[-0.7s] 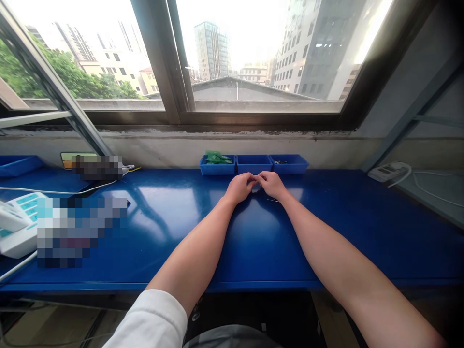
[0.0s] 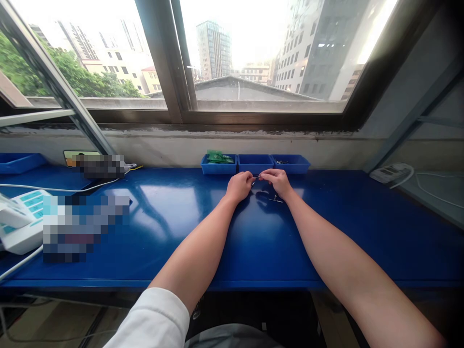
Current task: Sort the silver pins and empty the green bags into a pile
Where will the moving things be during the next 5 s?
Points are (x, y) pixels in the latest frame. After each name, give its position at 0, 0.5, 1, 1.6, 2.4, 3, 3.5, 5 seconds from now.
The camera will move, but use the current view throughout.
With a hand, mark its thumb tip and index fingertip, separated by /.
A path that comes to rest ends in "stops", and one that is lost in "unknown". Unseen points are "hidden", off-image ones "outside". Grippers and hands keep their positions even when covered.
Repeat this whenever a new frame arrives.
silver pin: (256, 177) (278, 162) hidden hidden hidden hidden hidden hidden
silver pin: (252, 192) (252, 192) (252, 192) (252, 192) (256, 180) (255, 175) (278, 164) hidden
left hand: (253, 178)/(254, 180) (242, 175)/(243, 172) (244, 179)/(244, 176) (248, 182)/(246, 183) (253, 183)/(254, 185) (252, 179)/(251, 177) (250, 180)/(249, 179) (255, 176)/(257, 179)
right hand: (262, 174)/(260, 176) (278, 171)/(277, 161) (280, 175)/(282, 162) (270, 178)/(270, 178) (255, 179)/(256, 185) (260, 175)/(259, 175) (273, 171)/(279, 160) (259, 176)/(252, 171)

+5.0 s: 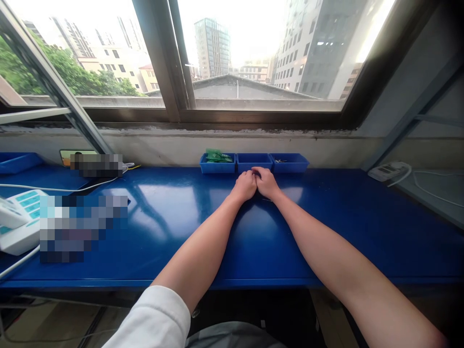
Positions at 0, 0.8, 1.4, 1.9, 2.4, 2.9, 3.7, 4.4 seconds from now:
silver pin: hidden hidden hidden hidden hidden (257, 187) (254, 175) (271, 162)
left hand: (254, 175)/(256, 178) (270, 202)/(270, 184) (262, 189)/(262, 187) (257, 190)/(258, 181) (263, 193)/(257, 178) (261, 194)/(256, 175) (252, 177)/(253, 178) (245, 176)/(246, 174)
right hand: (258, 174)/(251, 170) (261, 164)/(256, 170) (257, 175)/(255, 178) (258, 185)/(251, 181) (254, 182)/(256, 184) (257, 185)/(255, 185) (257, 171)/(259, 175) (271, 167)/(271, 163)

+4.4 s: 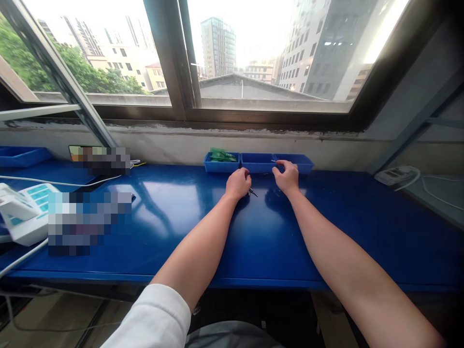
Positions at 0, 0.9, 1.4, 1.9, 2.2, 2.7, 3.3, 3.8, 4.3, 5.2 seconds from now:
silver pin: (253, 192) (253, 192) (253, 192) (254, 185) (257, 178) (259, 176) (266, 167) (282, 161) (289, 158) hidden
left hand: (249, 176)/(250, 174) (251, 179)/(250, 176) (249, 177)/(250, 178) (250, 178)/(252, 179) (255, 178)/(257, 178) (257, 178)/(258, 179) (253, 177)/(254, 176) stops
right hand: (275, 168)/(275, 163) (274, 174)/(284, 161) (255, 184)/(257, 180) (255, 185)/(255, 187) (259, 177)/(257, 181) (258, 171)/(260, 176) (269, 167)/(268, 169) (278, 173)/(281, 162) (279, 171)/(286, 161) (284, 171)/(298, 163)

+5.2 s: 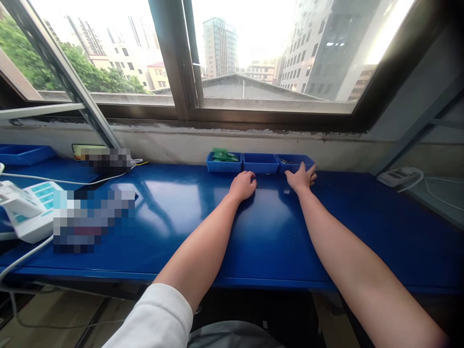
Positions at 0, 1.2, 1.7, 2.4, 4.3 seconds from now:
silver pin: hidden (250, 187) (256, 184) (259, 177) hidden
left hand: (255, 180)/(255, 178) (245, 161)/(253, 167) (247, 179)/(250, 177) (254, 176)/(256, 178) (250, 176)/(251, 174)
right hand: (286, 171)/(300, 163) (252, 188)/(250, 188) (261, 185)/(262, 185) (262, 179)/(261, 178) (299, 156)/(297, 156)

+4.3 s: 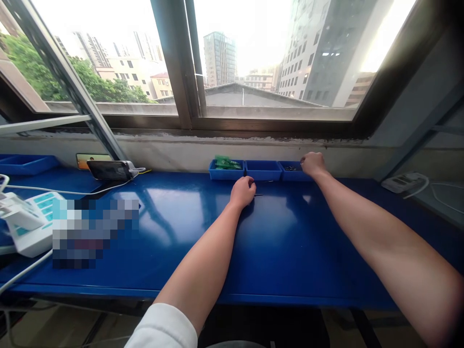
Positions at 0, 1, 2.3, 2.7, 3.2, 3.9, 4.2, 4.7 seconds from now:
silver pin: hidden (258, 195) (260, 183) (289, 166) hidden hidden hidden hidden
left hand: (253, 184)/(255, 182) (253, 193)/(252, 193) (258, 185)/(255, 184) (257, 188)/(254, 182) (256, 188)/(254, 184) (262, 190)/(255, 182) stops
right hand: (302, 162)/(300, 163) (263, 195)/(261, 192) (267, 182)/(265, 182) (292, 172)/(291, 167) (288, 177)/(292, 162) (272, 185)/(267, 181) (272, 187)/(268, 178) (269, 186)/(265, 185)

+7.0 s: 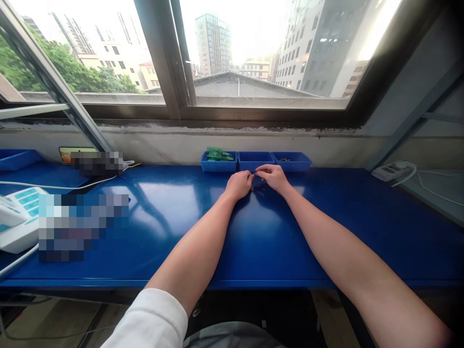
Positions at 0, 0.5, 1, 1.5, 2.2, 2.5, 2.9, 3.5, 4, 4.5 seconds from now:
blue bin of green bags: (219, 160) (219, 160) (219, 160) (219, 160) (219, 160) (219, 160) (219, 160) (219, 160) (216, 171) (239, 186)
left hand: (254, 176)/(253, 180) (254, 175)/(252, 176) (238, 178)/(241, 174) (228, 164)/(233, 164) (251, 182)/(255, 182) (251, 183)/(256, 182) (252, 183)/(257, 182) (232, 174)/(231, 160) (234, 174)/(228, 171) (254, 197)/(258, 197)
right hand: (257, 173)/(256, 172) (261, 171)/(258, 168) (281, 170)/(289, 154) (280, 169)/(280, 162) (255, 184)/(255, 183) (255, 183)/(255, 183) (255, 183)/(255, 183) (254, 185)/(254, 182) (255, 185)/(254, 181) (272, 184)/(260, 181)

